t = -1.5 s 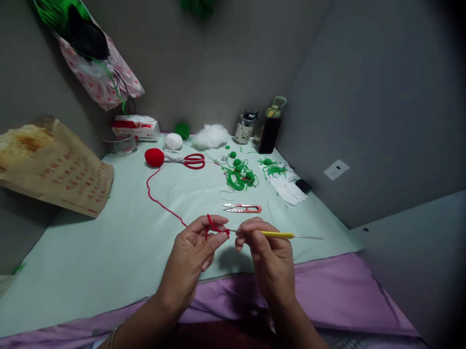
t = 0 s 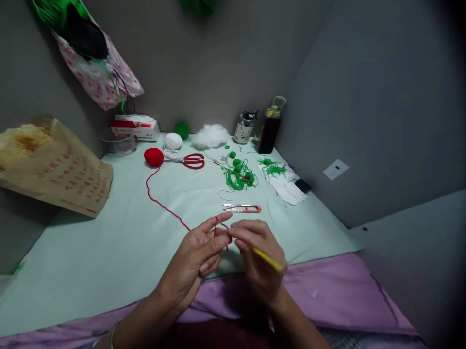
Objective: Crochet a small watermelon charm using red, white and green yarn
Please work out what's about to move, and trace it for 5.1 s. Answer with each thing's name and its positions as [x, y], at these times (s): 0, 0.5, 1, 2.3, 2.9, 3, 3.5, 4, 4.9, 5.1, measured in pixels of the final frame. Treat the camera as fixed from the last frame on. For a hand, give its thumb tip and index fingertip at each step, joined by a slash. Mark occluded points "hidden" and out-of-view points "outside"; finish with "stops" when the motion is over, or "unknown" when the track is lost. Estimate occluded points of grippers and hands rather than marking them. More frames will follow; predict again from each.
yellow-handled crochet hook: [265, 257] [273, 229] [250, 269] [282, 244] [244, 278] [272, 246] [274, 228] [285, 248] [275, 235] [247, 273]
right hand: [240, 240]/[232, 232] [251, 227]/[240, 229] [236, 241]/[227, 232] [252, 237]/[241, 235] [235, 245]/[221, 238] [246, 236]/[234, 233] [250, 229]/[240, 231] [250, 239]/[236, 237] [244, 230]/[235, 231] [237, 240]/[225, 234]

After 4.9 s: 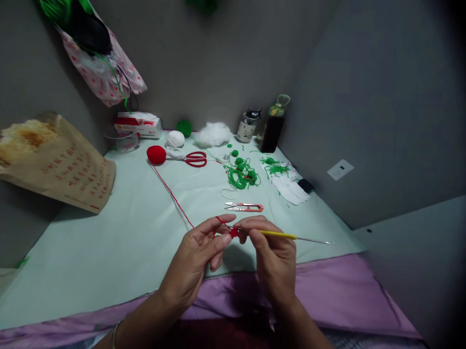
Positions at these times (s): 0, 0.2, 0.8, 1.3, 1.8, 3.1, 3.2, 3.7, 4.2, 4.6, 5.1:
yellow-handled crochet hook: [278, 235] [250, 272] [278, 226] [288, 245] [278, 238] [281, 239] [275, 247] [283, 244] [278, 239] [289, 236] [281, 228]
small red crochet piece: [234, 233] [233, 233] [232, 233] [228, 232] [239, 236] [237, 237] [236, 237] [235, 236] [236, 236] [224, 229] [232, 235]
left hand: [238, 232]/[237, 218] [235, 228]/[233, 212] [232, 230]/[233, 214] [231, 229]/[232, 214] [237, 232]/[232, 207] [239, 235]/[237, 216] [238, 233]/[236, 214] [236, 237]/[236, 214] [236, 234]/[237, 217] [232, 230]/[233, 217] [234, 229]/[234, 210]
right hand: [247, 229]/[238, 229] [240, 238]/[227, 233] [254, 226]/[245, 228] [253, 236]/[240, 233] [247, 233]/[237, 231] [249, 235]/[237, 236] [245, 239]/[235, 236] [255, 236]/[244, 234] [247, 235]/[237, 233] [258, 231]/[248, 228] [255, 228]/[247, 229]

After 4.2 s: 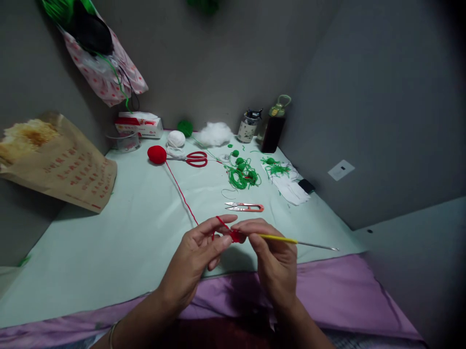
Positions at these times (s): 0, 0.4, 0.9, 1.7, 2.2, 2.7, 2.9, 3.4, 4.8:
yellow-handled crochet hook: [279, 238] [289, 236] [281, 228] [280, 242] [282, 231] [276, 226] [268, 241] [266, 231] [266, 240]
small red crochet piece: [237, 236] [225, 229] [233, 235] [237, 238] [232, 235] [230, 236] [236, 238] [236, 236] [228, 229]
left hand: [237, 234]/[238, 217] [232, 230]/[233, 217] [234, 229]/[234, 209] [240, 236]/[238, 217] [233, 230]/[232, 213] [233, 233]/[235, 219] [240, 238]/[235, 213] [231, 226]/[232, 213] [228, 229]/[225, 209]
right hand: [247, 234]/[237, 232] [258, 230]/[248, 228] [256, 227]/[247, 229] [247, 236]/[237, 233] [257, 230]/[246, 230] [261, 225]/[251, 227] [239, 233]/[232, 232] [237, 232]/[241, 233] [232, 227]/[237, 231]

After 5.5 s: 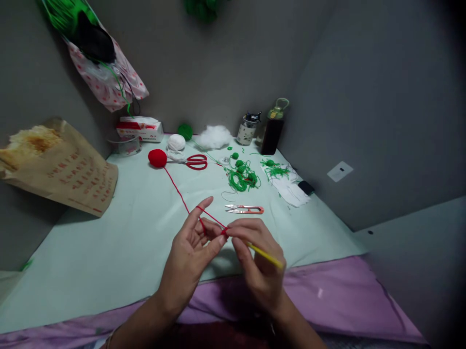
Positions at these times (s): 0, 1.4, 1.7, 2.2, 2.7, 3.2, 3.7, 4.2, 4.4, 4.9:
yellow-handled crochet hook: [265, 256] [284, 244] [276, 246] [279, 242] [270, 260] [254, 258] [271, 236] [278, 243] [265, 243] [271, 231]
small red crochet piece: [225, 234] [228, 237] [233, 235] [223, 234] [232, 240] [226, 236] [217, 243] [218, 234] [220, 235] [214, 232]
left hand: [226, 232]/[211, 199] [229, 233]/[228, 210] [231, 234]/[229, 213] [224, 231]/[225, 210] [233, 236]/[227, 210] [228, 235]/[220, 206] [218, 232]/[219, 210] [219, 229]/[221, 211] [221, 233]/[222, 214] [217, 226]/[219, 211]
right hand: [234, 237]/[225, 232] [252, 238]/[240, 238] [243, 237]/[233, 233] [251, 235]/[243, 235] [238, 240]/[230, 236] [233, 238]/[223, 231] [247, 235]/[232, 240] [247, 234]/[232, 236] [235, 233]/[223, 235] [248, 227]/[237, 229]

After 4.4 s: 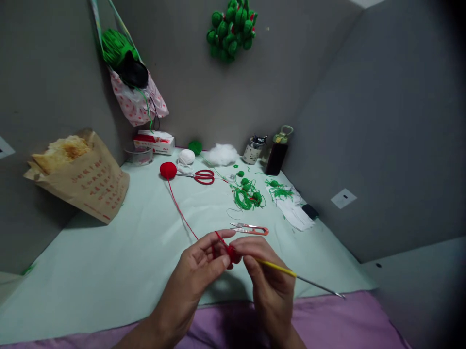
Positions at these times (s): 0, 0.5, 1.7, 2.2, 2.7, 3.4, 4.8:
yellow-handled crochet hook: [278, 268] [284, 256] [288, 274] [286, 283] [278, 283] [296, 266] [289, 283]
small red crochet piece: [233, 255] [226, 251] [232, 264] [231, 254] [236, 262] [230, 253] [244, 264]
left hand: [235, 253]/[234, 233] [230, 245]/[230, 230] [234, 251]/[232, 226] [237, 252]/[237, 233] [241, 253]/[236, 230] [238, 251]/[240, 236] [246, 260]/[242, 236]
right hand: [248, 254]/[237, 255] [260, 249]/[249, 250] [256, 263]/[244, 261] [255, 267]/[244, 260] [245, 265]/[236, 260] [263, 256]/[253, 254] [250, 265]/[240, 260]

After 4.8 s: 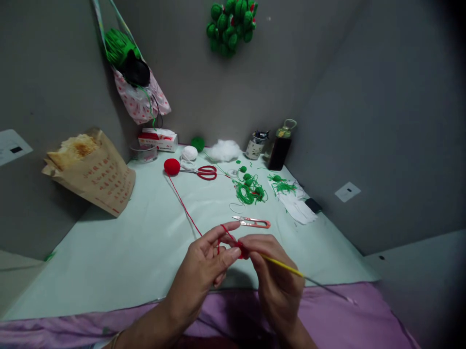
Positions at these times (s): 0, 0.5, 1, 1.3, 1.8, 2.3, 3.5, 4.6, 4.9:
yellow-handled crochet hook: [284, 267] [281, 265] [265, 275] [283, 242] [265, 295] [264, 291] [282, 243] [285, 263] [255, 294]
small red crochet piece: [242, 251] [236, 246] [239, 250] [243, 252] [240, 250] [239, 245] [240, 245] [232, 248] [234, 246]
left hand: [244, 246]/[241, 226] [241, 238]/[236, 218] [245, 241]/[237, 215] [246, 247]/[246, 225] [240, 243]/[239, 225] [246, 244]/[242, 225] [243, 243]/[237, 222] [234, 246]/[233, 228] [238, 243]/[230, 219]
right hand: [248, 252]/[239, 247] [252, 250]/[243, 245] [248, 249]/[241, 241] [261, 240]/[252, 243] [250, 262]/[237, 252] [246, 258]/[238, 247] [260, 238]/[252, 237] [252, 254]/[241, 255] [240, 262]/[231, 249]

